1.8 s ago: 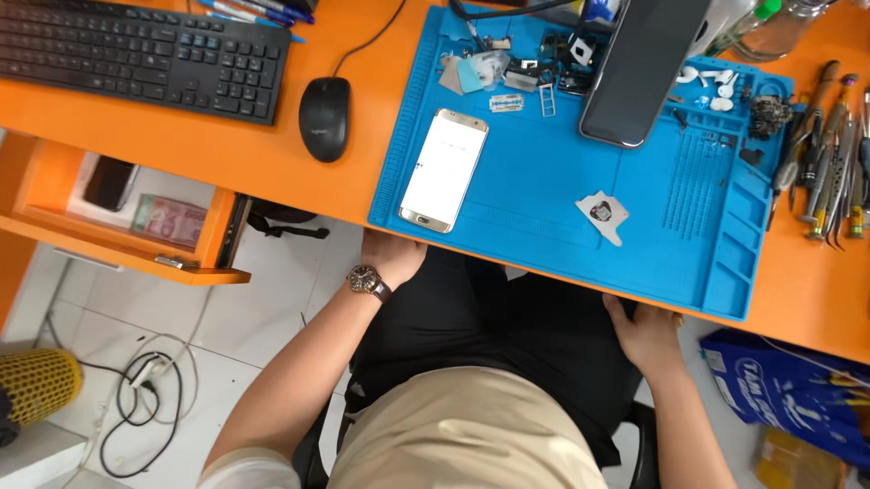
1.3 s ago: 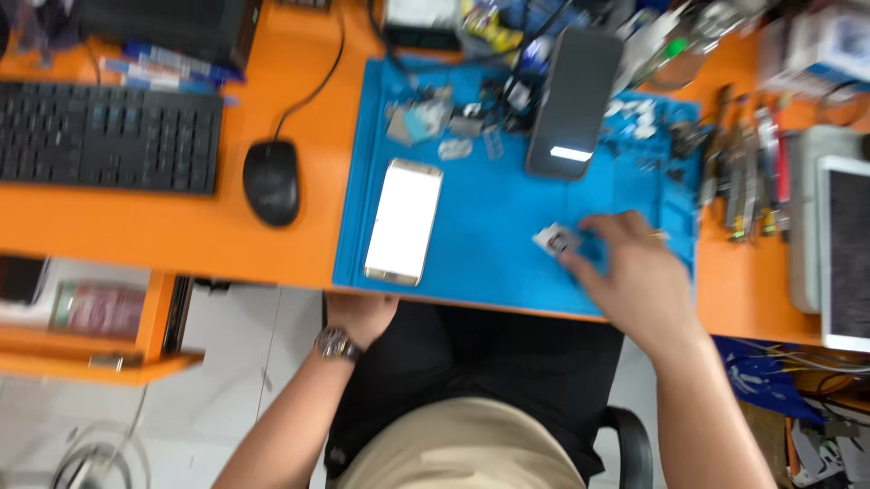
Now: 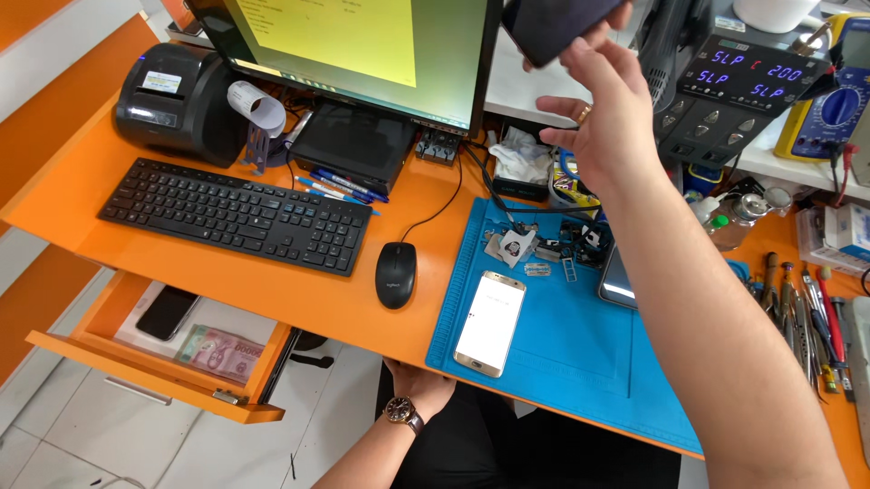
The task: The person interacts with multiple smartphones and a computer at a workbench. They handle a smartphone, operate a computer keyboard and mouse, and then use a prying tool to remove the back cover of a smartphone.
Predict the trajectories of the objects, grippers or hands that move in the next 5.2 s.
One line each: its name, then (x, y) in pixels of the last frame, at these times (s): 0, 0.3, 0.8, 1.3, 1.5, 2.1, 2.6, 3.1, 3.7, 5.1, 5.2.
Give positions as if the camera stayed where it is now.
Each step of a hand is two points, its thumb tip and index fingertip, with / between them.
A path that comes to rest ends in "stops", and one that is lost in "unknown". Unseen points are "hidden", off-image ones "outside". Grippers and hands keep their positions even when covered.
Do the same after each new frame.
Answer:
smartphone in salmon case: (557, 22) (611, 40) (694, 59) hidden hidden hidden hidden hidden hidden hidden hidden
left hand: (460, 367)/(456, 341) (462, 364)/(456, 324) (487, 413)/(477, 364) (541, 463)/(549, 410) (549, 464)/(557, 420) (439, 287)/(449, 300) (430, 289)/(444, 297) (432, 289)/(445, 301) (434, 290)/(447, 302) (475, 319)/(465, 313) (473, 320)/(465, 312)
right hand: (587, 53)/(595, 38) (676, 32)/(664, 30) (780, 74)/(751, 79) (798, 88)/(763, 81) (799, 121)/(762, 118) (702, 227)/(678, 228) (679, 231)/(657, 234) (680, 230)/(656, 230) (683, 231)/(659, 232) (529, 365)/(516, 330) (531, 362)/(516, 331)

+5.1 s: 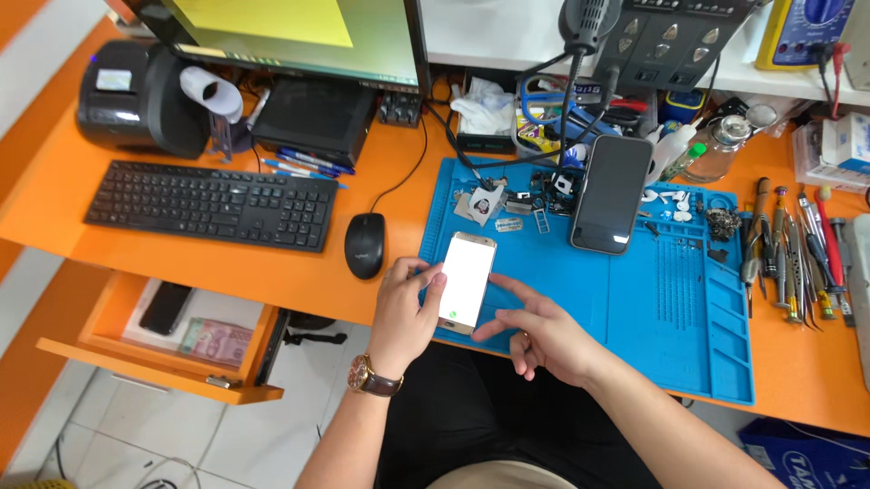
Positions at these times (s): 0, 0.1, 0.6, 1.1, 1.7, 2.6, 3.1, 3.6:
gold smartphone: (464, 283) (464, 282) (466, 276) (688, 296) (485, 324) (171, 383) (207, 325) hidden
orange desk drawer: (177, 334) (177, 334) (177, 334) (177, 334) (142, 361) (133, 350) (149, 335) hidden
left hand: (444, 279)/(440, 274) (442, 280)/(440, 273) (425, 281)/(442, 269) (403, 318)/(408, 295) (269, 371)/(247, 366) (243, 444)/(245, 425) (237, 362)/(196, 353) (271, 340)/(260, 315)
right hand: (500, 319)/(491, 286) (502, 316)/(492, 287) (466, 296)/(466, 286) (703, 330)/(707, 304) (509, 340)/(495, 307) (244, 398)/(240, 386) (427, 408)/(421, 362) (659, 366)/(639, 330)

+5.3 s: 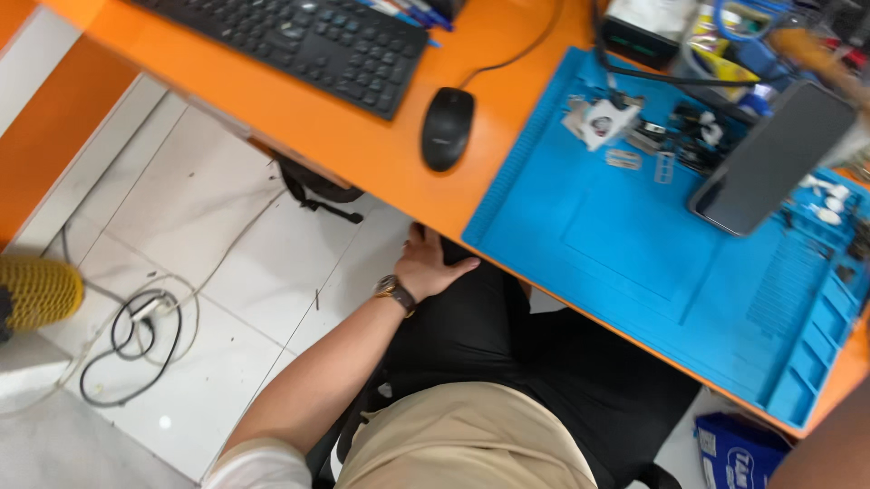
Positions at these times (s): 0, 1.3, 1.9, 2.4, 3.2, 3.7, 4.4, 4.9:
smartphone in salmon case: hidden outside (698, 306) (622, 245) (612, 257) (626, 246) (609, 249) (612, 248)
left hand: (478, 268)/(435, 215) (455, 266)/(426, 220) (578, 250)/(659, 298) (569, 215)/(627, 229) (569, 245)/(585, 216) (562, 274)/(572, 232) (547, 272)/(567, 225) (552, 271)/(575, 225)
right hand: (807, 249)/(773, 253) outside (820, 281)/(780, 313) (696, 286)/(668, 268) (663, 286)/(667, 274) (586, 317)/(687, 259) (600, 311)/(679, 252) (598, 304)/(682, 245)

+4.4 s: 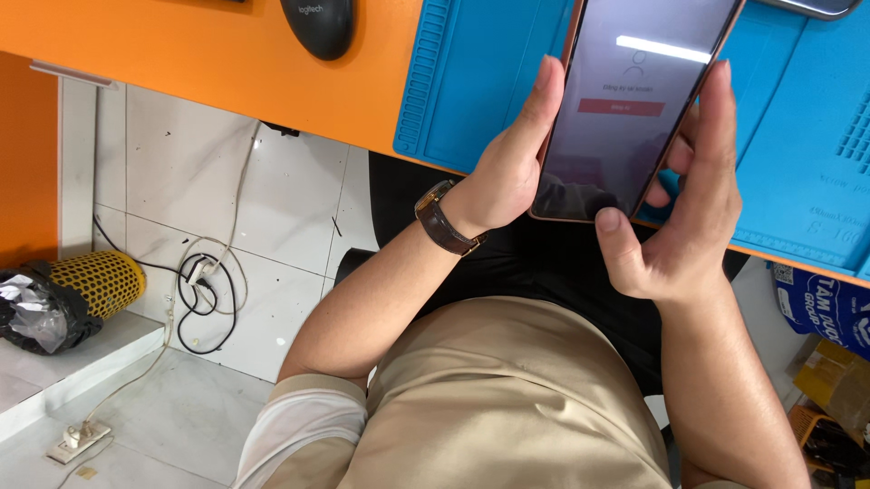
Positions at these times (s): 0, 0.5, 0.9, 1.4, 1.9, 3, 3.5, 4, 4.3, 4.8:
smartphone in salmon case: (628, 95) (630, 95) (691, 90) (698, 106) (657, 65) (668, 97) (677, 101) (655, 97) (645, 97) (643, 99)
left hand: (548, 149)/(558, 78) (552, 148)/(567, 77) (686, 193)/(652, 28) (670, 190)/(664, 55) (569, 65)/(665, 71) (578, 101)/(612, 119) (595, 99)/(553, 147) (575, 92)/(628, 88) (559, 139)/(568, 83) (559, 118)/(568, 74)
right hand: (605, 206)/(727, 85) (601, 196)/(733, 71) outside outside/(868, 59) (684, 184)/(785, 68) (722, 225)/(741, 129) (718, 200)/(788, 75) (742, 199)/(797, 59) (757, 198)/(779, 67) (723, 234)/(698, 134)

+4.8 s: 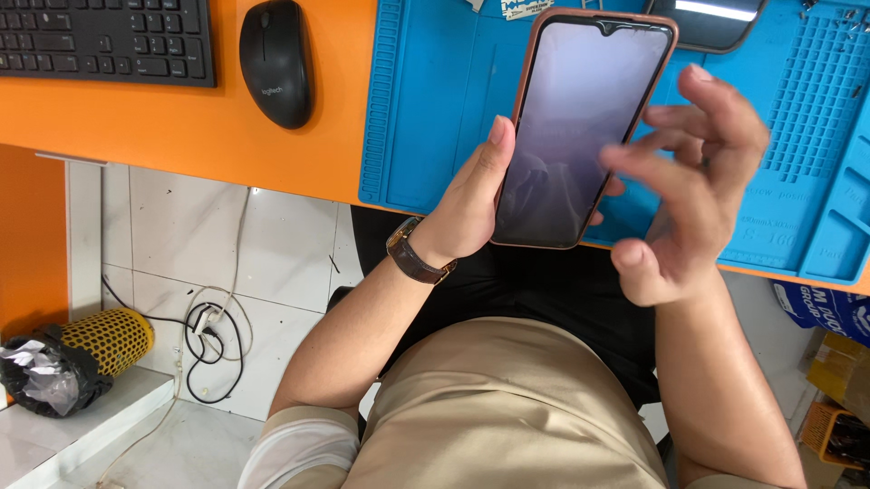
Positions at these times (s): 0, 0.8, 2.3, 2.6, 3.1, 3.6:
smartphone in salmon case: (578, 130) (583, 130) (585, 129) (586, 127) (572, 117) (543, 116)
left hand: (504, 155)/(512, 113) (513, 142)/(496, 183) (511, 140)/(556, 160) (515, 156)/(533, 109) (508, 146)/(532, 104) (507, 110)/(518, 148)
right hand: (637, 253)/(613, 163) (662, 266)/(646, 131) (585, 221)/(666, 112) (611, 209)/(679, 107) (645, 189)/(667, 97) (651, 132)/(652, 70)

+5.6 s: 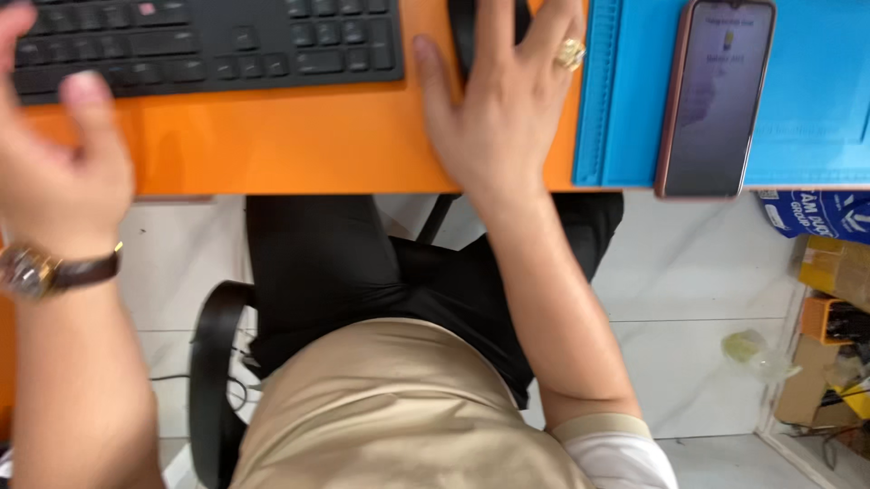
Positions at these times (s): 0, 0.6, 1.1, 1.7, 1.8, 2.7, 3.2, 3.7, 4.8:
black wired mouse: (487, 30) (479, 0) (491, 5) (473, 15) (471, 11) outside (459, 12) stops
right hand: (419, 37)/outside (442, 21)/outside (457, 24)/outside (445, 31)/outside (446, 38)/outside (437, 37)/outside (203, 97)/(188, 22) (88, 46)/outside outside

